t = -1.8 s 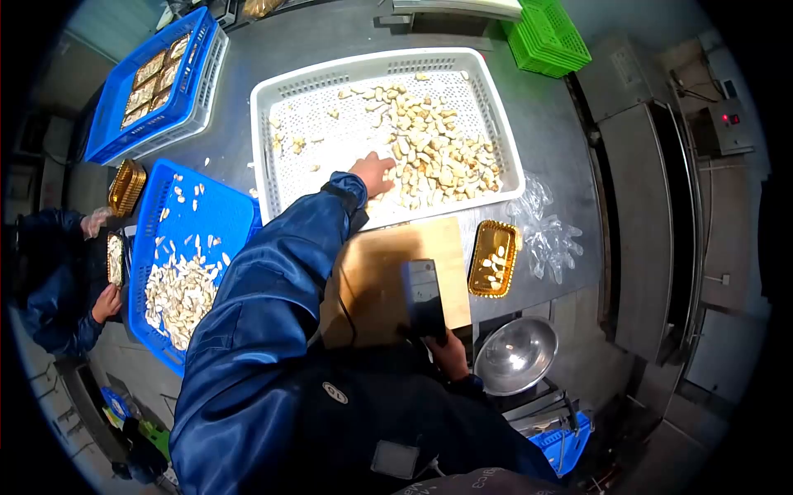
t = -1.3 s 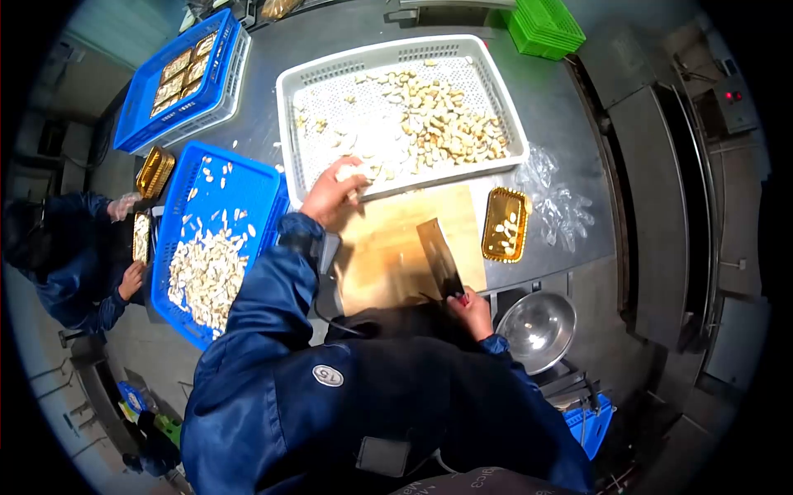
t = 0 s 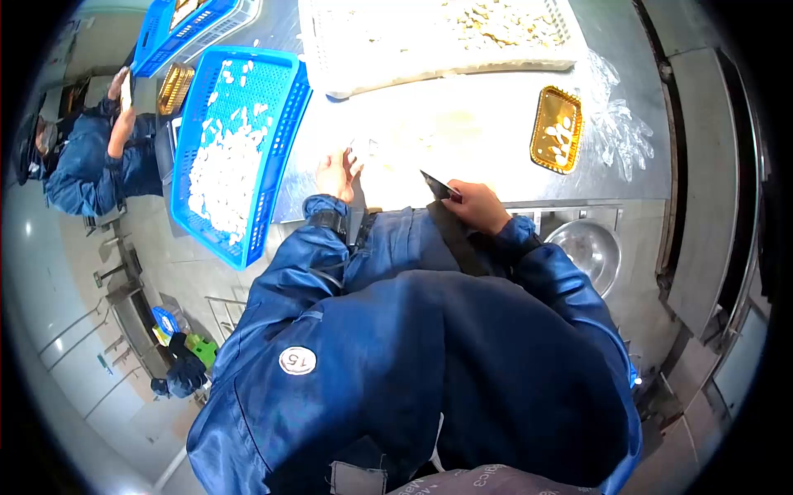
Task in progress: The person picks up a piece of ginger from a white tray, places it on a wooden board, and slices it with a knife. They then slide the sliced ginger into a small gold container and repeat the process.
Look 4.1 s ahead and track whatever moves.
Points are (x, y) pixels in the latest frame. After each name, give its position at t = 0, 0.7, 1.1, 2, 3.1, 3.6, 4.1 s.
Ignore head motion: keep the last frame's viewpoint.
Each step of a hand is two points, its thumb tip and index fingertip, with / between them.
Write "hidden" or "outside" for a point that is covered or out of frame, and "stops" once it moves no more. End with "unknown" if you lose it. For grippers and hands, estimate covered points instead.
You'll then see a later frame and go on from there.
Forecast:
steel cleaver with red handle: (429, 179) (411, 184) (440, 149) (446, 148) (432, 150) (419, 164) (414, 160)
left hand: (337, 146)/(340, 147) (329, 169)/(335, 168) (402, 149)/(404, 154) (407, 152)/(405, 153) (371, 141)/(370, 152) (396, 161)/(392, 160) (397, 159)/(397, 162)
right hand: (446, 202)/(450, 196) (433, 203)/(439, 195) (456, 177)/(464, 173) (465, 179)/(468, 178) (459, 190)/(462, 186) (439, 191)/(444, 183) (437, 186)/(443, 182)

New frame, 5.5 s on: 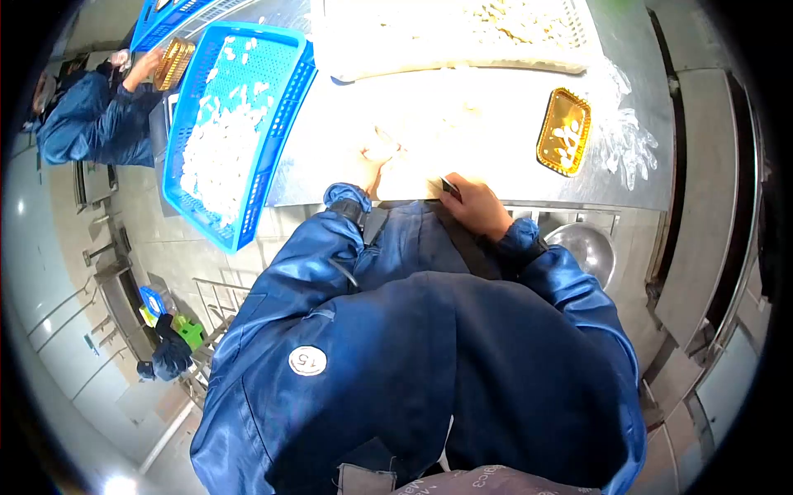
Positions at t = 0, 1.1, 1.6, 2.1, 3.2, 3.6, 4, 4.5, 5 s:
steel cleaver with red handle: (415, 162) (419, 164) (431, 135) (420, 148) (492, 135) (480, 146) (426, 154) (438, 153) (439, 140)
left hand: (390, 149)/(385, 146) (394, 151)/(391, 152) (381, 129)/(380, 129) (374, 156)/(368, 149) (414, 128)/(414, 121) (419, 100)/(408, 95) (374, 142)/(374, 142) (404, 143)/(402, 143) (408, 145)/(401, 146)
right hand: (443, 194)/(447, 184) (438, 186)/(444, 176) (454, 181)/(456, 179) (445, 190)/(450, 179) (498, 188)/(504, 182) (488, 200)/(492, 195) (451, 190)/(455, 185) (456, 191)/(460, 182) (456, 186)/(461, 179)

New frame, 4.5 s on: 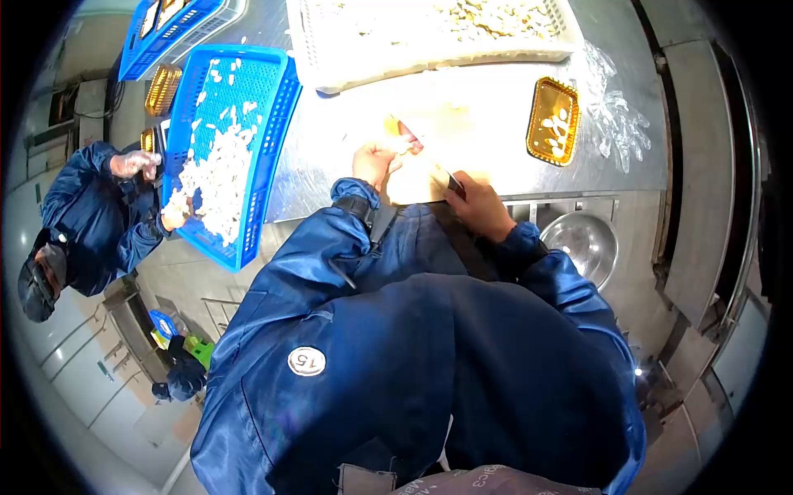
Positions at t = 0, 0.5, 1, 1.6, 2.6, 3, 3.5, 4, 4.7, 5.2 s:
steel cleaver with red handle: (426, 156) (426, 143) (423, 148) (410, 167) (399, 173) (395, 171) (476, 133) (388, 170) (417, 151) (415, 146)
left hand: (393, 149)/(391, 150) (398, 150)/(390, 152) (381, 149)/(374, 152) (387, 155)/(382, 158) (379, 171)/(382, 179) (382, 166)/(383, 178) (431, 125)/(428, 119) (329, 164)/(331, 163) (391, 150)/(388, 146) (393, 149)/(393, 146)
right hand: (448, 192)/(452, 183) (448, 187)/(452, 180) (446, 189)/(450, 180) (431, 187)/(438, 181) (422, 194)/(428, 186) (419, 192)/(425, 187) (487, 189)/(496, 184) (423, 203)/(430, 194) (440, 191)/(448, 185) (430, 181)/(436, 174)

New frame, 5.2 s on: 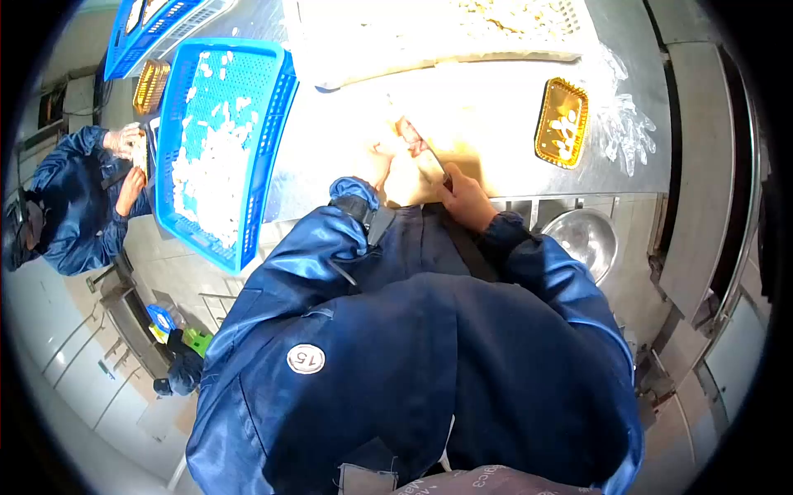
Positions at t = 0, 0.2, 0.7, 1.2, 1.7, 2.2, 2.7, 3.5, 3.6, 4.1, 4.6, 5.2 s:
steel cleaver with red handle: (421, 147) (430, 132) (521, 155) (449, 160) (408, 168) (428, 158) (421, 172) (417, 160) (404, 168) (431, 157) (418, 166) (490, 149)
left hand: (397, 148)/(397, 145) (391, 144)/(391, 148) (472, 98)/(467, 91) (384, 160)/(381, 152) (385, 159)/(377, 154) (389, 156)/(383, 162) (392, 157)/(389, 166) (375, 175)/(368, 164) (371, 176)/(363, 164) (393, 159)/(384, 161) (393, 155)/(388, 161) (441, 81)/(439, 74)
right hand: (437, 185)/(442, 176) (456, 181)/(460, 172) (515, 209)/(516, 209) (473, 207)/(480, 196) (441, 205)/(448, 195) (453, 198)/(461, 187) (447, 195)/(450, 187) (450, 206)/(456, 199) (436, 204)/(443, 198) (455, 195)/(464, 186) (439, 201)/(446, 190) (496, 204)/(503, 191)

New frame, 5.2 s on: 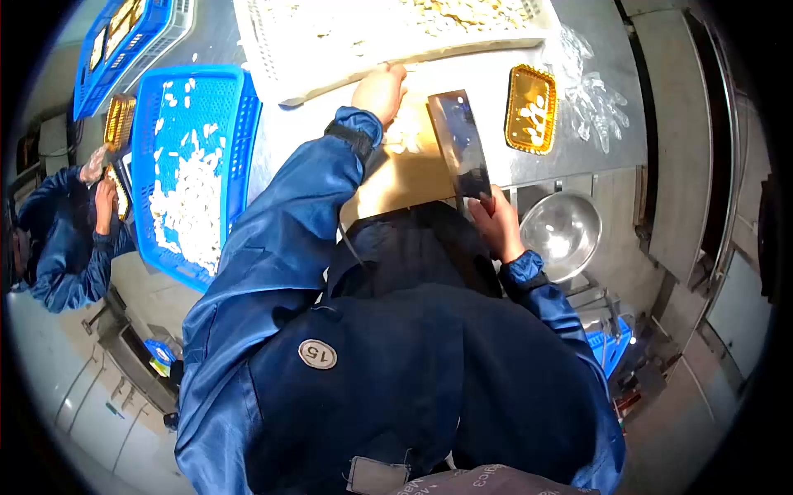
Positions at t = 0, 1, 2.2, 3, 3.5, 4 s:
steel cleaver with red handle: (460, 146) (482, 153) (412, 153) (387, 159) (437, 131) (437, 134)
handful of pale ginger pieces: hidden hidden hidden hidden (371, 39) (332, 43)
left hand: (403, 84)/(400, 77) (405, 80)/(407, 69) (384, 146)/(383, 142) (322, 111)/(325, 115) (374, 48)/(378, 27) (326, 32)/(327, 31)
right hand: (472, 201)/(477, 187) (486, 208)/(491, 202) (432, 198)/(441, 188) (423, 198)/(428, 190) (454, 177)/(461, 174) (449, 182)/(456, 182)

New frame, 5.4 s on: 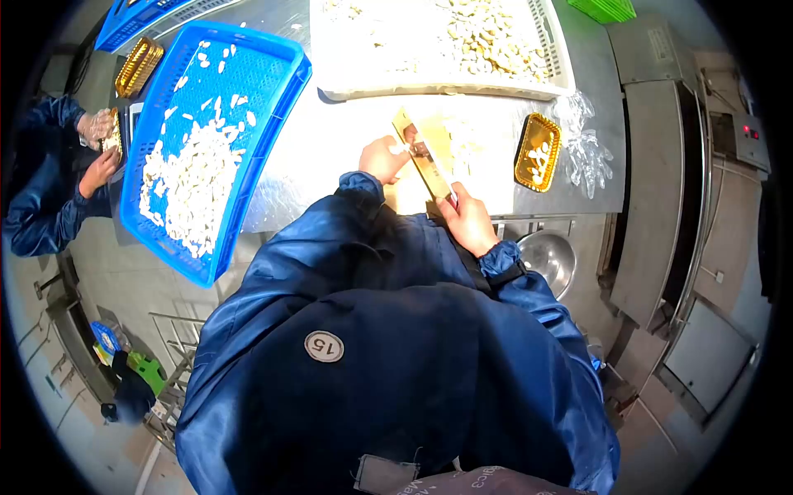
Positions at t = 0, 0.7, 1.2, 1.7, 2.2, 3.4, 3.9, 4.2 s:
steel cleaver with red handle: (424, 158) (433, 151) (437, 159) (411, 168) (415, 157) (428, 153) (432, 149) (443, 147)
handful of pale ginger pieces: (399, 150) (386, 173) (398, 154) (391, 162) (391, 163) (394, 165) (395, 164) (417, 146)
left hand: (407, 153)/(400, 151) (398, 152)/(388, 150) (404, 164)/(390, 145) (391, 157)/(383, 156) (391, 158)/(384, 159) (399, 159)/(392, 165) (400, 158)/(392, 164) (417, 151)/(411, 156)
right hand: (441, 202)/(450, 192) (440, 197)/(448, 196) (444, 205)/(452, 205) (428, 214)/(438, 210) (427, 204)/(435, 201) (442, 195)/(451, 192) (439, 191)/(449, 187) (447, 190)/(457, 190)

